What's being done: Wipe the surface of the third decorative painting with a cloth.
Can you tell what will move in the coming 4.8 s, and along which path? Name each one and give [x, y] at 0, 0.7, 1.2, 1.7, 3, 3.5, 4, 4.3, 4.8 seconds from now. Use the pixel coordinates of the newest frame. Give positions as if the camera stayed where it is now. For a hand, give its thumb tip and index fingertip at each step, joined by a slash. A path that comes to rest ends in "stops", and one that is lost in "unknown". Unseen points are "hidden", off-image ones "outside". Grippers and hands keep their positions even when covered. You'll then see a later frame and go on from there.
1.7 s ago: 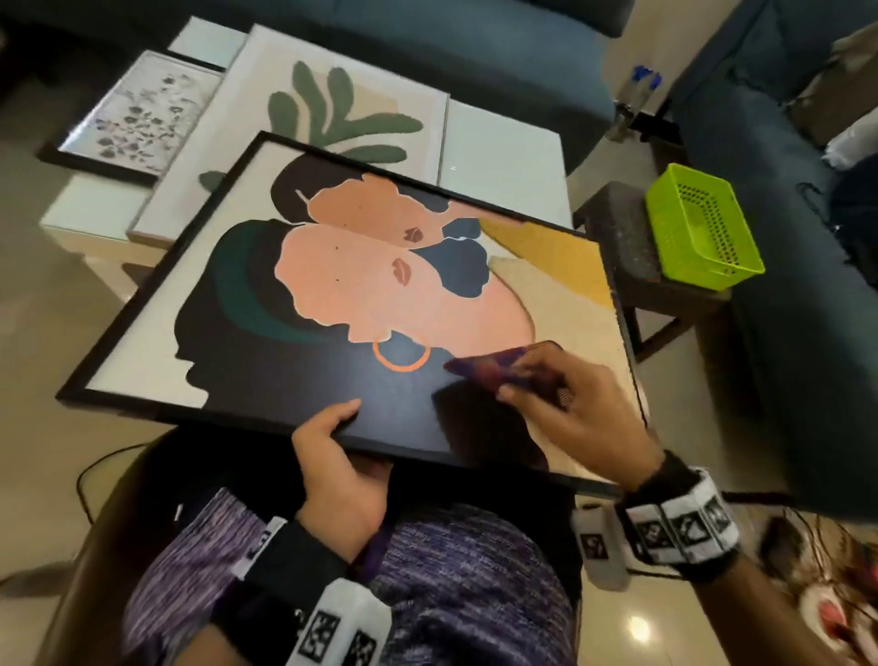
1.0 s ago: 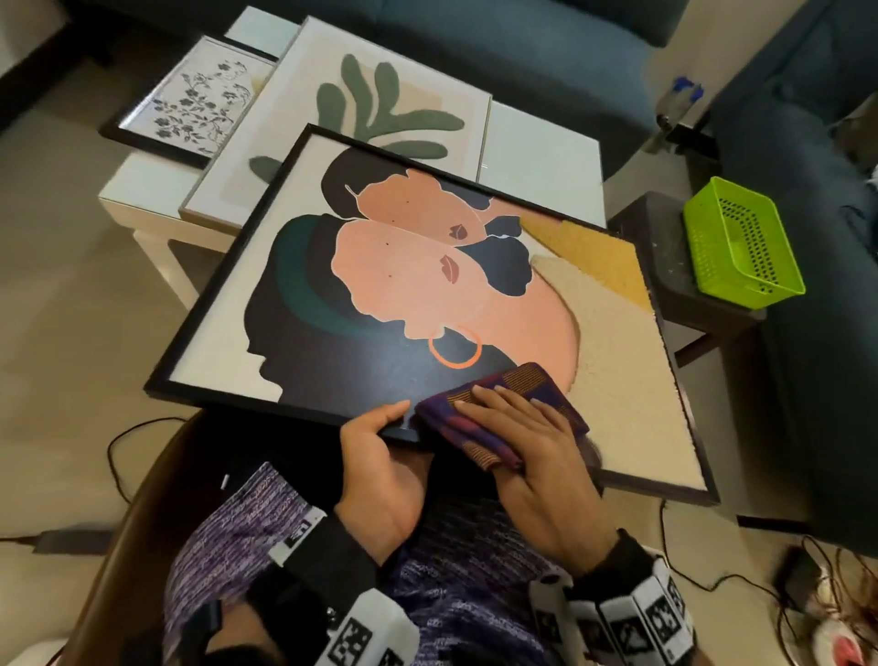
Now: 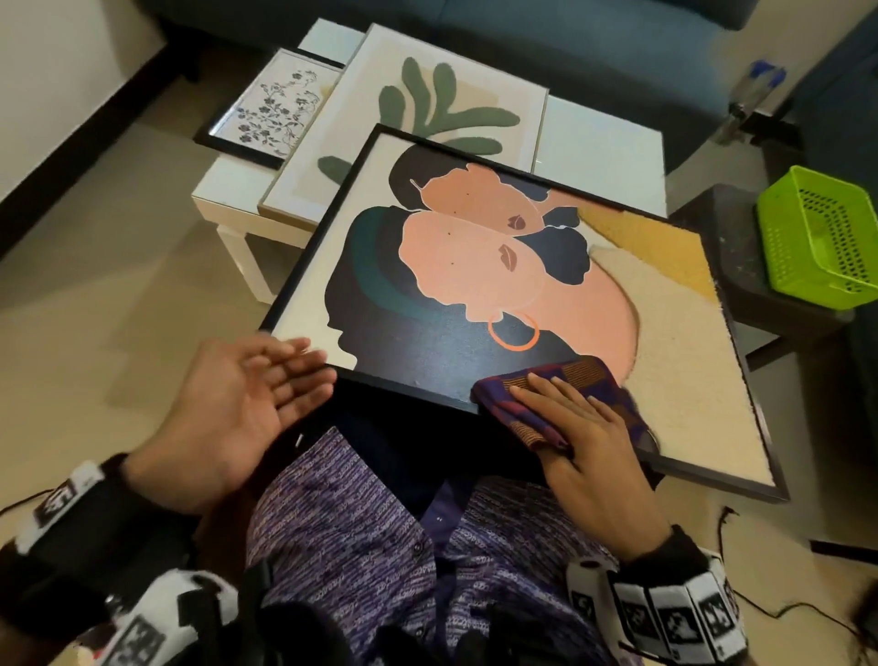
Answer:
black-framed painting of two faces: [501, 291] [512, 287] [485, 277] [486, 277] [467, 257] [463, 257] stops
purple checkered cloth: [556, 404] [559, 401] [543, 385] [512, 390] [377, 306] [370, 294] [360, 237] [364, 276] [357, 227]
left hand: [289, 351]/[312, 340] [318, 273]/[325, 289] [314, 328]/[329, 342] [326, 343]/[345, 356] [310, 341]/[340, 339] [310, 334]/[338, 343] [310, 339]/[335, 351] [311, 337]/[331, 358] [311, 337]/[339, 351]
right hand: [539, 443]/[510, 388] [547, 448]/[521, 387] [524, 429]/[497, 378] [505, 432]/[473, 386] [399, 343]/[348, 335] [399, 333]/[335, 324] [399, 259]/[331, 248] [398, 304]/[332, 296] [384, 257]/[330, 246]

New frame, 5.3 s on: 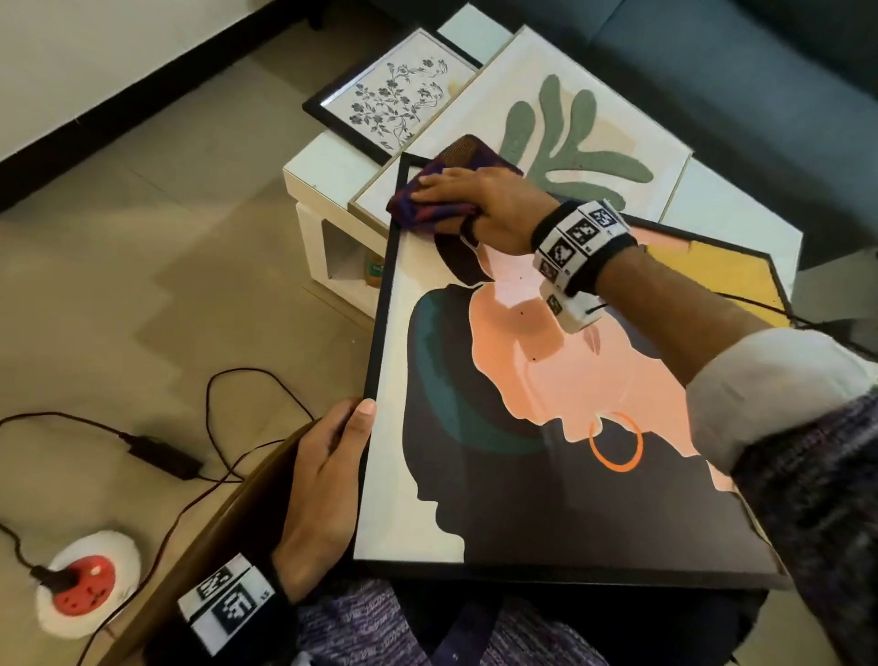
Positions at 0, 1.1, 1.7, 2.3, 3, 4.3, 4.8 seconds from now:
black-framed painting of two faces: [573, 354] [573, 358] [582, 367] [584, 368] [584, 372] [583, 370] [580, 366]
purple checkered cloth: [450, 185] [474, 205] [515, 325] [514, 341] [560, 591] [563, 457] [573, 418]
right hand: [458, 221]/[418, 191] [457, 231]/[428, 189] [507, 382]/[461, 345] [527, 392]/[461, 376] [510, 661]/[480, 554] [524, 503]/[508, 425] [530, 465]/[510, 393]

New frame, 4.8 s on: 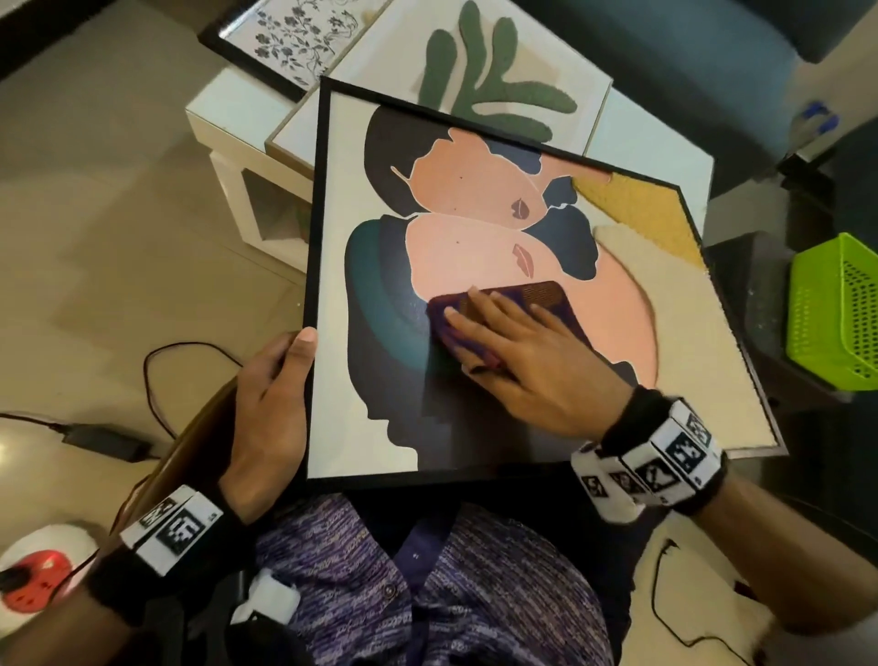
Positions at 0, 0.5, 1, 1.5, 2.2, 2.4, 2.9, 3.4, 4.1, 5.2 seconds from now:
purple checkered cloth: [508, 327] [459, 321] [479, 234] [448, 207] [444, 158] [450, 145] [515, 164] [527, 184] [545, 212] [520, 309]
right hand: [471, 375]/[449, 313] [451, 378]/[409, 324] [457, 276]/[429, 225] [426, 248]/[397, 201] [404, 177]/[396, 136] [401, 158]/[399, 118] [475, 173]/[471, 140] [490, 196]/[486, 163] [504, 236]/[498, 194] [496, 363]/[466, 306]

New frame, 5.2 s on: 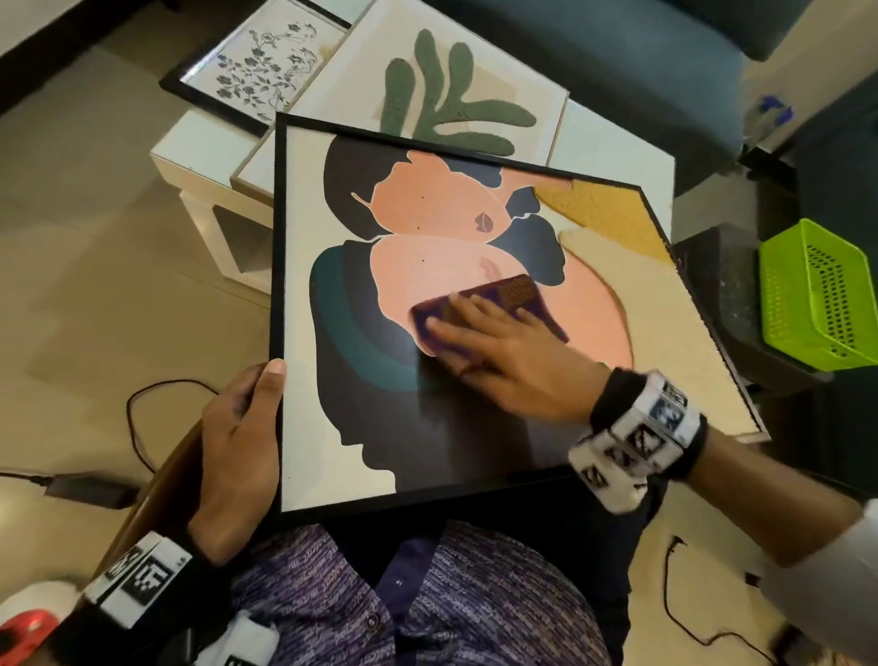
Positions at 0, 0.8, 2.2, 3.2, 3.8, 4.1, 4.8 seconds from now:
purple checkered cloth: [487, 320] [510, 395] [636, 451] [573, 370] [534, 333] [513, 314] [511, 248]
left hand: [272, 363]/[304, 382] [272, 363]/[302, 389] [278, 361]/[302, 399] [276, 360]/[294, 400] [277, 359]/[302, 393] [276, 360]/[304, 387] [276, 359]/[305, 383]
right hand: [467, 375]/[434, 322] [498, 447]/[464, 391] [593, 465]/[577, 425] [551, 405]/[530, 364] [529, 366]/[504, 331] [514, 352]/[486, 317] [503, 271]/[487, 238]

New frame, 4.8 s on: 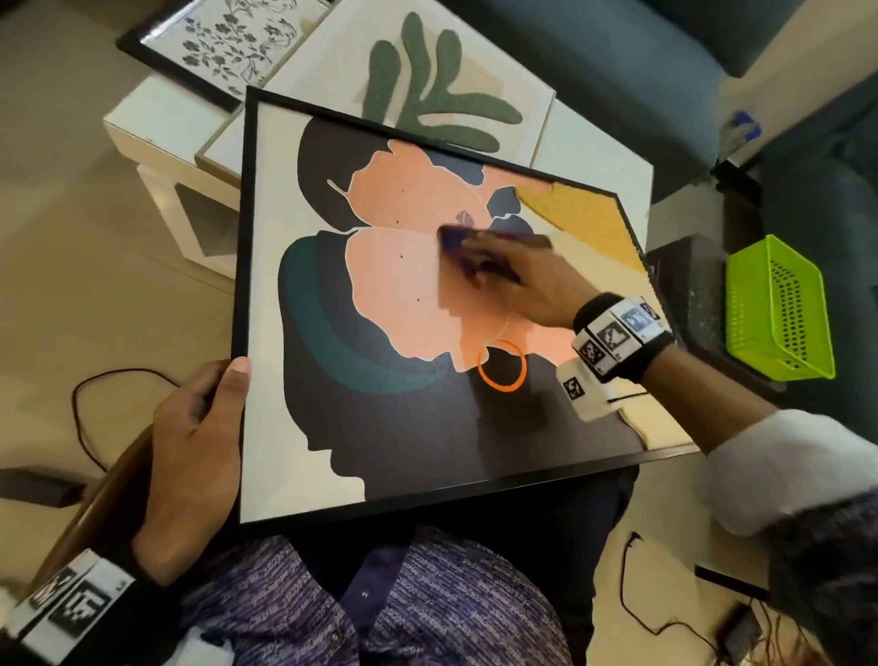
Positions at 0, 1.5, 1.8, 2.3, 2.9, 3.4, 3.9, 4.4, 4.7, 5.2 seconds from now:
purple checkered cloth: [494, 249] [517, 172] [554, 182] [550, 185] [501, 202] [526, 209] [515, 221] [576, 287] [541, 266] [592, 311]
left hand: [239, 358]/[271, 384] [246, 359]/[278, 378] [241, 354]/[277, 365] [245, 359]/[274, 384] [239, 357]/[271, 381] [235, 361]/[268, 382] [232, 364]/[263, 380] [234, 364]/[265, 383] stops
right hand: [485, 272]/[470, 237] [515, 166]/[505, 164] [554, 176]/[547, 176] [543, 187]/[538, 185] [503, 222]/[476, 199] [531, 223]/[520, 222] [515, 241]/[483, 224] [559, 311]/[533, 283] [541, 284]/[510, 259] [596, 320]/[587, 315]

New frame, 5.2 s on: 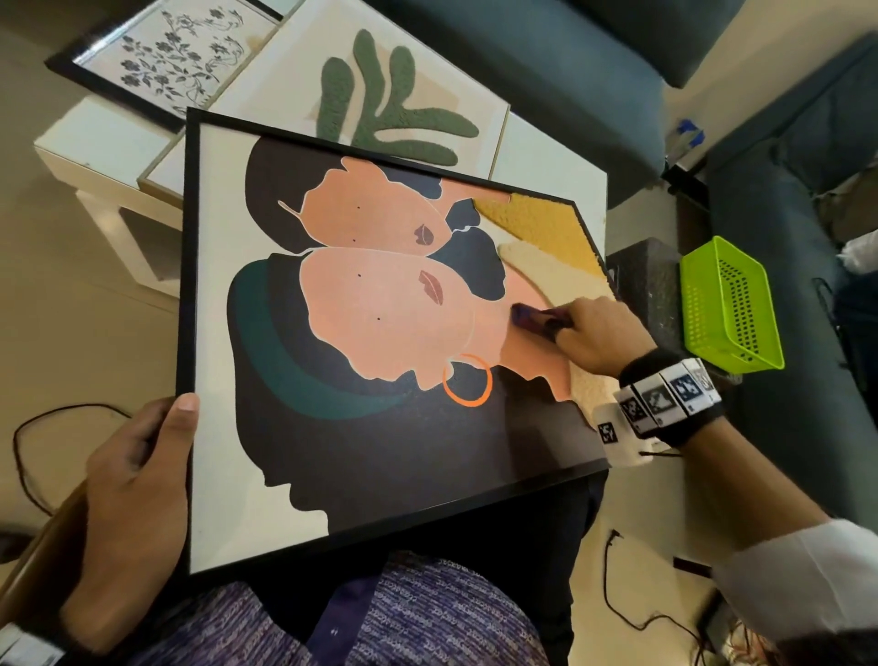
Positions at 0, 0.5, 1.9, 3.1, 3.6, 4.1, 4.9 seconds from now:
purple checkered cloth: [554, 320] [537, 325] [517, 319] [508, 453] [643, 463] [591, 471] [535, 450]
left hand: [182, 403]/[219, 422] [177, 402]/[210, 416] [185, 398]/[213, 440] [186, 396]/[212, 434] [186, 394]/[216, 420] stops
right hand: [558, 329]/[551, 324] [542, 342]/[516, 327] [512, 353]/[486, 319] [502, 506]/[462, 457] [607, 473]/[586, 453] [583, 499]/[549, 468] [522, 493]/[499, 437]

